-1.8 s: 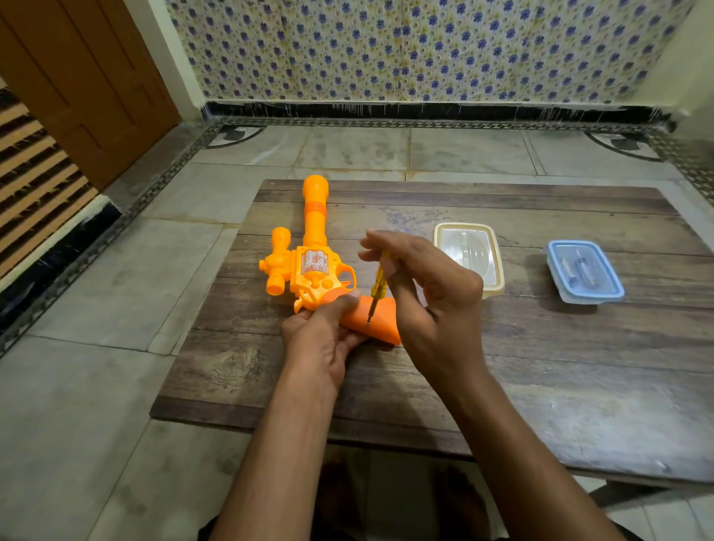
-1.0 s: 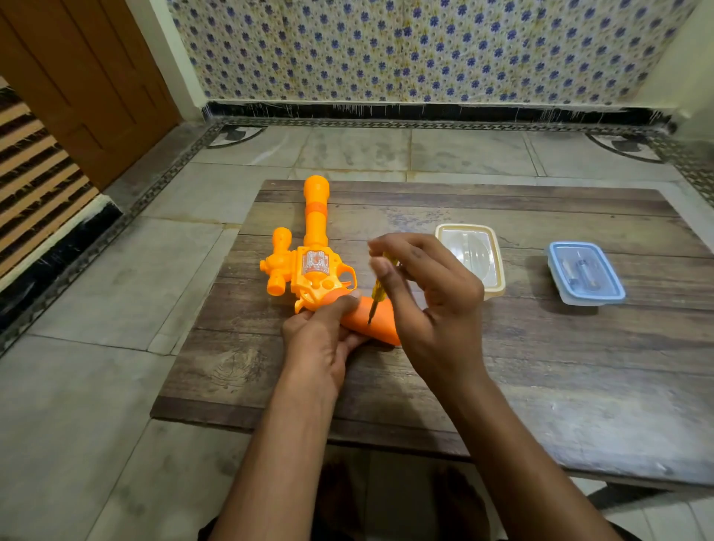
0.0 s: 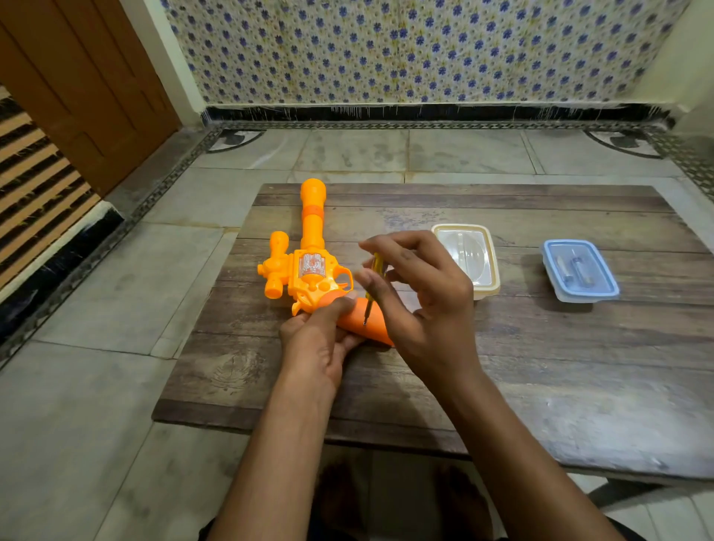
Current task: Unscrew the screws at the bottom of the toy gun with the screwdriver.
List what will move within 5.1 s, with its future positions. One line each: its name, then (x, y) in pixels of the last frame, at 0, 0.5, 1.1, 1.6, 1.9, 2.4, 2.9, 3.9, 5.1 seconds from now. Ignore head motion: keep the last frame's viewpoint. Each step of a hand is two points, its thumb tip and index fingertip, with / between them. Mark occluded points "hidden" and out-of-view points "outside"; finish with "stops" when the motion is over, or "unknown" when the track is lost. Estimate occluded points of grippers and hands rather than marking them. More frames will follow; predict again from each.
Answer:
orange toy gun: (314, 274) (313, 273) (313, 274) (312, 274) (313, 274) (312, 274) (312, 274) (302, 272) (305, 245)
yellow screwdriver: (374, 283) (372, 288) (374, 290) (375, 284) (377, 284) (385, 281) (388, 281) (376, 253) (372, 253)
orange battery cover: (371, 318) (371, 318) (373, 319) (372, 318) (373, 318) (374, 317) (375, 318) (360, 317) (352, 306)
left hand: (355, 302)/(343, 291) (356, 300)/(345, 290) (356, 301)/(347, 291) (357, 300)/(343, 290) (357, 299)/(341, 290) (356, 297)/(342, 291) (357, 297)/(340, 290) (345, 294)/(328, 288) (334, 271)/(331, 273)
right hand: (372, 266)/(369, 243) (386, 266)/(374, 234) (378, 263)/(371, 240) (383, 270)/(377, 227) (385, 272)/(376, 233) (393, 269)/(390, 227) (399, 271)/(393, 231) (380, 256)/(364, 240) (364, 288)/(355, 302)

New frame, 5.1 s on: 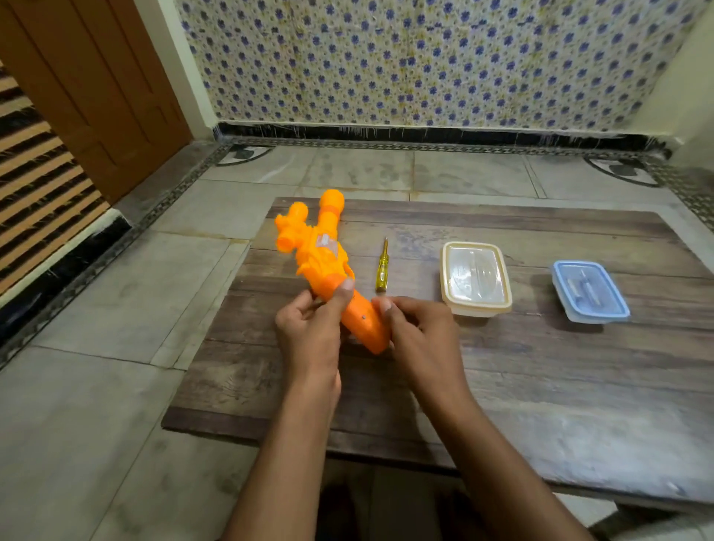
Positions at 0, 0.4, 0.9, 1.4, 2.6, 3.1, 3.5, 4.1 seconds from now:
orange toy gun: (324, 257) (387, 252) (385, 251) (332, 250) (323, 262) (327, 270) (331, 274) (332, 278)
orange battery cover: (367, 319) (366, 319) (366, 319) (365, 318) (371, 309) (376, 318) (384, 322) (384, 326)
left hand: (351, 284)/(347, 285) (404, 286)/(369, 261) (403, 286)/(368, 264) (350, 275)/(340, 279) (344, 285)/(342, 287) (349, 294)/(346, 295) (357, 298)/(354, 300) (357, 304)/(352, 307)
right hand: (380, 301)/(370, 315) (387, 325)/(370, 310) (384, 336)/(362, 310) (409, 338)/(391, 305) (456, 327)/(443, 342) (461, 336)/(452, 337) (445, 379)/(447, 359) (461, 363)/(462, 363)

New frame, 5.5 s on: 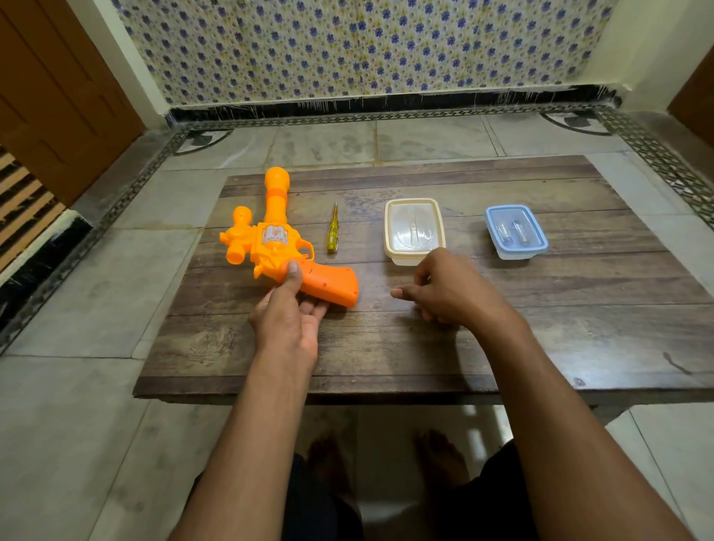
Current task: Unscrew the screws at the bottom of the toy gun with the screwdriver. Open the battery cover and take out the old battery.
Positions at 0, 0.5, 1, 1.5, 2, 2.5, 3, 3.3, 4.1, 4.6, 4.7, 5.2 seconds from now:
orange toy gun: (276, 244) (270, 254) (271, 247) (268, 250) (269, 249) (268, 250) (262, 254) (257, 253) (257, 252) (266, 253) stops
yellow screwdriver: (332, 230) (332, 230) (332, 230) (332, 230) (332, 230) (332, 230) (332, 230) (332, 230) (329, 250) (331, 249) (326, 253) (335, 251)
orange battery cover: (330, 280) (307, 280) (291, 276) (341, 265) (419, 304) (427, 310) (425, 303) stops
AA battery: hidden hidden hidden (327, 273) (325, 269) (325, 271) (318, 277) (312, 278) (311, 280) (322, 284) stops
AA battery: hidden hidden hidden (325, 279) (324, 277) (322, 279) (316, 284) (309, 285) (309, 288) (320, 291) stops
left hand: (304, 265)/(299, 267) (289, 261)/(298, 266) (303, 261)/(302, 270) (297, 259)/(295, 266) (294, 258)/(291, 265) (294, 259)/(292, 266) (288, 263)/(284, 269) (280, 263)/(278, 268) (282, 265)/(278, 270) (293, 268)/(290, 271) stops
right hand: (391, 287)/(417, 302) (342, 304)/(326, 278) (334, 307)/(329, 291) (374, 264)/(361, 248) (434, 309)/(423, 301) (440, 320)/(427, 296) (382, 280)/(360, 260) (341, 265)/(320, 237) (348, 252)/(346, 249) (355, 228)/(344, 221) (344, 226)/(340, 222) (343, 227)/(349, 222)

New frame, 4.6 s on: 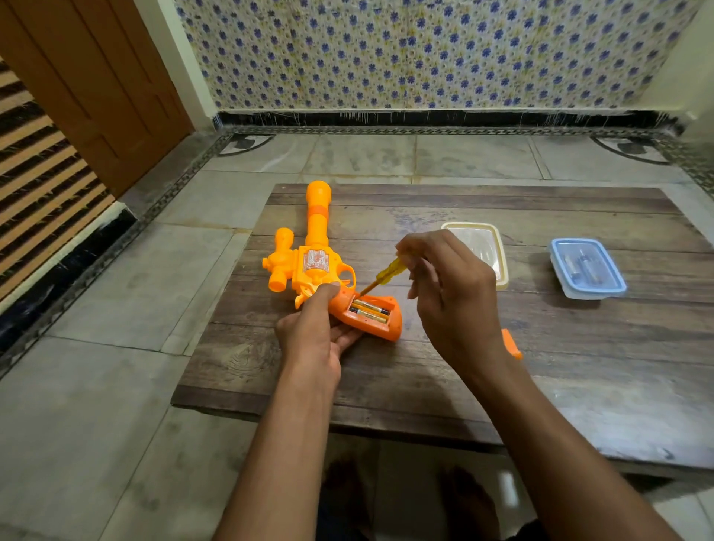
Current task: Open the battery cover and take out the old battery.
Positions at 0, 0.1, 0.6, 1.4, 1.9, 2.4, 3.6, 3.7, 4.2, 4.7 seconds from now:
yellow screwdriver: (388, 273) (384, 277) (391, 275) (359, 269) (341, 248) (344, 245) (341, 241) (344, 239) (359, 235) (365, 238)
AA battery: (371, 307) (371, 307) (372, 307) (367, 304) (373, 305) (372, 301) (375, 300) (376, 298) (373, 298) (365, 281)
right hand: (420, 255)/(408, 246) (411, 252)/(404, 247) (406, 251)/(412, 247) (360, 270)/(356, 238) (326, 233)/(315, 201) (325, 228)/(316, 200) (335, 223)/(313, 207) (335, 221)/(314, 202) (353, 249)/(336, 221) (362, 274)/(358, 250)

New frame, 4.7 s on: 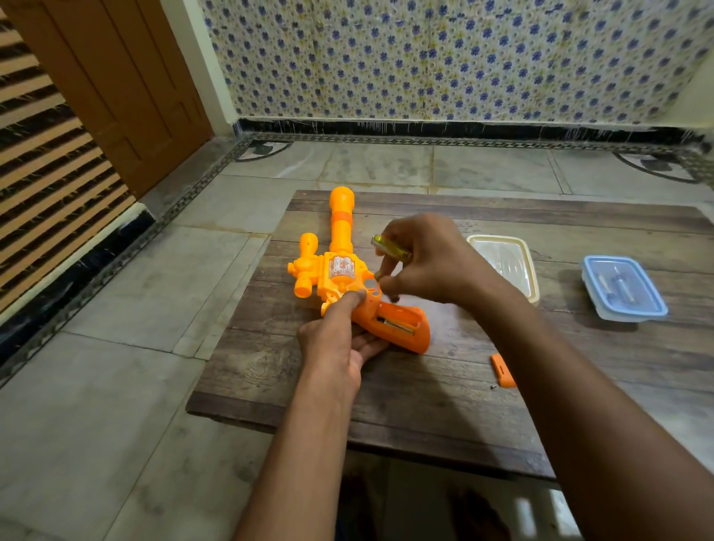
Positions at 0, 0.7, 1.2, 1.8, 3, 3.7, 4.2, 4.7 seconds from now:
orange toy gun: (343, 277) (341, 276) (340, 277) (341, 275) (342, 277) (342, 274) (343, 260) (339, 260)
yellow screwdriver: (390, 249) (387, 234) (430, 276) (428, 293) (418, 298) (391, 260) (395, 236) hidden
AA battery: (389, 292) (402, 268) (404, 260) stops
AA battery: (397, 326) (396, 326) (393, 325) (393, 324) (404, 308) (396, 274) (407, 268) (407, 268)
left hand: (370, 293)/(365, 297) (368, 297)/(358, 300) (368, 295)/(360, 298) (368, 296)/(359, 298) (367, 297)/(361, 297) (367, 295)/(358, 297) (364, 276)/(363, 310) (361, 277)/(363, 307)
right hand: (386, 285)/(383, 260) (392, 249)/(394, 241) (425, 270)/(423, 253) (425, 295)/(426, 258) (398, 320)/(396, 279) (402, 265)/(402, 251) (414, 245)/(402, 232) (386, 236)/(382, 235)

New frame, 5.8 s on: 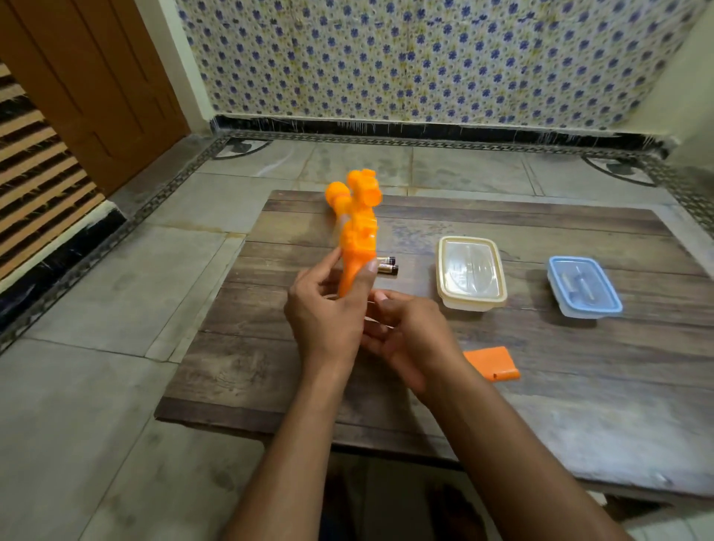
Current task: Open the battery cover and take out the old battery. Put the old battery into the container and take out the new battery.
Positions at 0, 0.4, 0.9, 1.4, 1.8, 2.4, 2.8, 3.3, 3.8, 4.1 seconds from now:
orange toy gun: (357, 234) (379, 240) (376, 239) (301, 246) (293, 280) (299, 288) stops
clear container with cream lid: (471, 271) (471, 271) (471, 271) (471, 271) (471, 271) (471, 271) (471, 271) (471, 271) (471, 271) (481, 260)
left hand: (371, 258)/(352, 246) (391, 271)/(367, 251) (391, 267)/(367, 248) (303, 267)/(301, 278) (312, 298)/(315, 308) (318, 305)/(316, 324) (322, 308)/(323, 335) (326, 305)/(310, 306) (424, 289)/(425, 281) (437, 281)/(444, 282)
right hand: (371, 300)/(346, 294) (375, 313)/(352, 295) (374, 322)/(353, 290) (392, 289)/(372, 269) (378, 285)/(372, 280) (383, 291)/(369, 275) (346, 319)/(341, 303) (379, 311)/(373, 299) (466, 312)/(456, 281) (490, 287)/(484, 261)

